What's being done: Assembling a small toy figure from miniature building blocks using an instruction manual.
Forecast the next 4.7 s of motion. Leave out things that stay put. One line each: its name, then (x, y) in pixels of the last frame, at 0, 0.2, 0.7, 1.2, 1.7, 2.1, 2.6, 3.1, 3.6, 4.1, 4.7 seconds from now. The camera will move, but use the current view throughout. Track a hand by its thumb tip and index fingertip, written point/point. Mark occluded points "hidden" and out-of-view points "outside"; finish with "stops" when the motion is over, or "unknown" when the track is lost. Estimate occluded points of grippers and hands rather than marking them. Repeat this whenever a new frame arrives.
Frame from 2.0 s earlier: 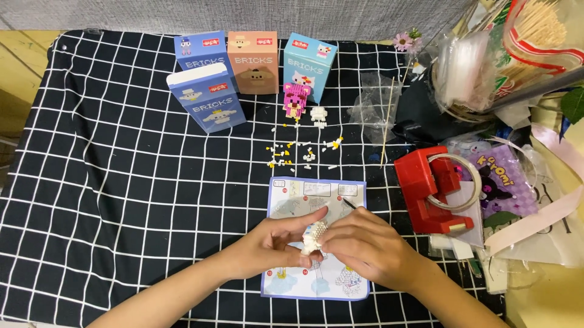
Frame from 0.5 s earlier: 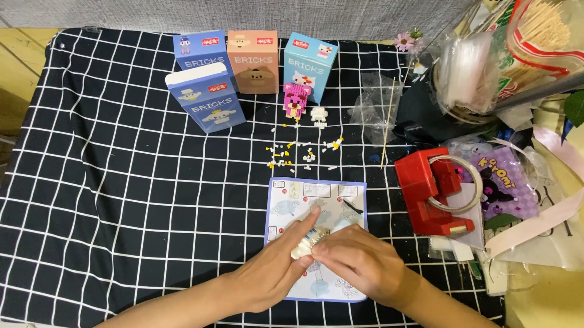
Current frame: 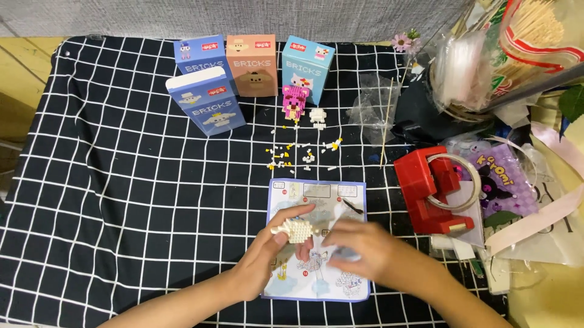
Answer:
white brick figure head with long ears: (297, 231) (290, 221) (286, 212) (299, 230) (309, 243) (309, 244) (308, 247) (309, 248) (309, 254) (306, 240) (233, 179)
left hand: (284, 231)/(314, 209) (277, 220)/(308, 201) (272, 209)/(301, 197) (288, 231)/(316, 213) (306, 251)/(325, 217) (308, 254)/(324, 217) (309, 255)/(326, 221) (301, 251)/(317, 207) (306, 258)/(318, 210) (295, 236)/(320, 207) (211, 175)/(249, 168)
right hand: (328, 266)/(323, 258) (324, 268)/(315, 260) (325, 257)/(325, 261) (330, 243)/(314, 236) (319, 251)/(322, 252) (318, 256)/(323, 253) (321, 262)/(320, 249) (316, 256)/(307, 238) (313, 260)/(308, 246) (333, 231)/(320, 217) (351, 206)/(340, 205)

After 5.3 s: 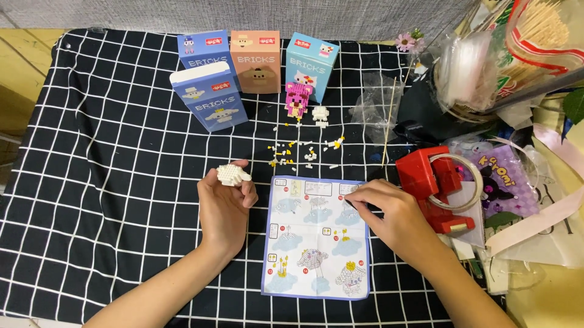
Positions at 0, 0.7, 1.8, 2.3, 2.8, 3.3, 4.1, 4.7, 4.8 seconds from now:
white brick figure head with long ears: (232, 175) (233, 176) (305, 279) (296, 198) (277, 171) (275, 168) (273, 168) (282, 186) (283, 187)
left hand: (211, 172)/(246, 164) (212, 173)/(246, 165) (310, 269)/(316, 279) (287, 204)/(301, 186) (279, 187)/(280, 155) (274, 180)/(276, 153) (274, 179)/(274, 154) (290, 200)/(283, 169) (289, 201)/(282, 173)
right hand: (354, 202)/(345, 202) (362, 196)/(355, 196) (311, 271)/(276, 227) (308, 251)/(294, 229) (354, 178)/(350, 178) (351, 202)/(345, 197) (335, 211)/(314, 193) stops

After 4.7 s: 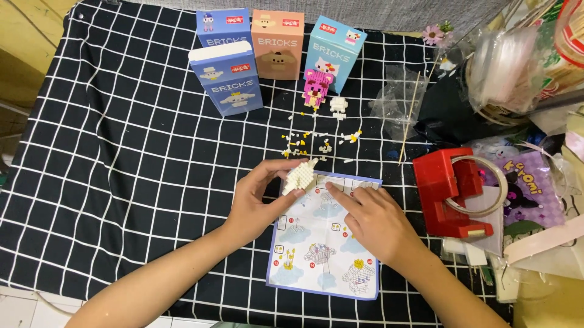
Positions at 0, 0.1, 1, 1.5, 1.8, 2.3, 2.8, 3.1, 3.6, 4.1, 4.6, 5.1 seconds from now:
white brick figure head with long ears: (299, 178) (300, 178) (276, 157) (315, 199) (317, 216) (306, 190) (306, 190) (302, 189) (307, 208) (296, 184) (279, 155) (280, 156)
left hand: (306, 192)/(301, 160) (305, 193)/(300, 164) (275, 167)/(276, 143) (315, 210)/(321, 191) (320, 224)/(323, 208) (298, 189)/(314, 185) (298, 194)/(310, 186) (299, 196)/(309, 183) (301, 222)/(309, 201) (295, 196)/(303, 174) (273, 163)/(279, 144) (273, 164)/(280, 145)
right hand: (350, 209)/(328, 188) (349, 208)/(328, 189) (351, 209)/(327, 192) (362, 209)/(339, 198) (385, 209)/(367, 191) (289, 271)/(294, 220) (292, 281)/(290, 227) (302, 259)/(306, 226) (360, 167)/(356, 167) (342, 147)/(338, 146) (348, 160)/(342, 153) (346, 161)/(343, 153)

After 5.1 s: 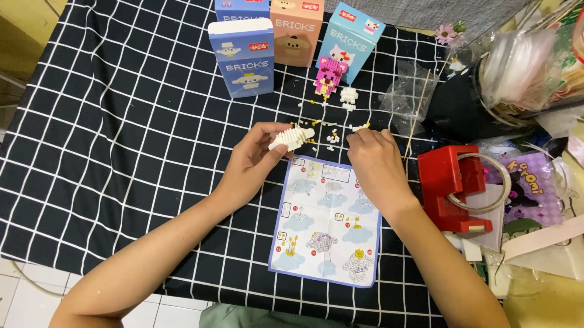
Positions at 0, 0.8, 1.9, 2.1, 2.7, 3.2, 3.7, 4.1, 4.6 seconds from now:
white brick figure head with long ears: (291, 138) (295, 143) (293, 155) (296, 161) (305, 159) (305, 159) (309, 171) (307, 175) (307, 180)
left hand: (284, 146)/(291, 128) (289, 149)/(297, 129) (304, 174)/(303, 141) (309, 179)/(307, 145) (297, 163)/(306, 145) (296, 165)/(305, 147) (296, 165)/(313, 152) (297, 165)/(316, 155) (300, 169)/(317, 162)
right hand: (351, 151)/(349, 143) (353, 145)/(349, 143) (320, 163)/(314, 152) (321, 168)/(315, 157) (320, 163)/(316, 149) (320, 160)/(317, 142) (327, 160)/(318, 161) (328, 161)/(320, 166) (328, 168)/(318, 165)

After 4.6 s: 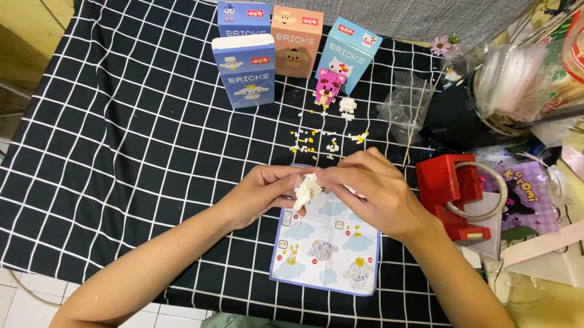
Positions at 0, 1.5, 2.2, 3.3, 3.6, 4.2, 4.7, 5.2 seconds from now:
white brick figure head with long ears: (308, 190) (316, 189) (313, 194) (321, 206) (321, 205) (322, 204) (323, 207) (315, 194)
tiny white brick: hidden hidden hidden (333, 147) (333, 147) (334, 148) (332, 148) (334, 172)
left hand: (301, 179)/(318, 171) (310, 198)/(319, 174) (308, 203)/(317, 179) (315, 218)/(316, 191) (315, 222)/(314, 179) (314, 213)/(317, 186) (315, 216)/(322, 197) (313, 208)/(318, 182)
right hand: (328, 177)/(319, 175) (325, 192)/(318, 177) (323, 201)/(319, 187) (355, 194)/(342, 167) (357, 189)/(335, 160) (349, 171)/(335, 157) (338, 157)/(336, 156) (338, 177)/(335, 178)

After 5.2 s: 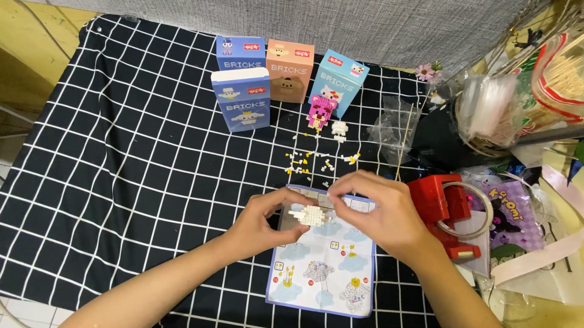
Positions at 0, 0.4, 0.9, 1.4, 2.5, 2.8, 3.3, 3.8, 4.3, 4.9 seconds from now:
white brick figure head with long ears: (310, 216) (307, 215) (300, 215) (302, 217) (306, 212) (306, 215) (304, 212) (302, 193) (321, 200) (330, 193)
tiny white brick: (328, 195) (314, 214) hidden hidden hidden hidden hidden hidden hidden hidden
left hand: (309, 229)/(312, 205) (307, 231)/(312, 202) (302, 228)/(306, 197) (303, 231)/(308, 199) (299, 215)/(305, 205) (300, 216)/(304, 209) (299, 215)/(302, 207) (301, 202)/(301, 179) (316, 210)/(317, 189) (315, 198)/(317, 186)
right hand: (331, 200)/(329, 200) (322, 221)/(314, 217) (315, 220)/(310, 213) (315, 222)/(319, 207) (317, 216)/(315, 211) (317, 212)/(316, 211) (312, 213)/(310, 206) (308, 212)/(305, 181) (335, 208)/(336, 190) (339, 201)/(342, 189)

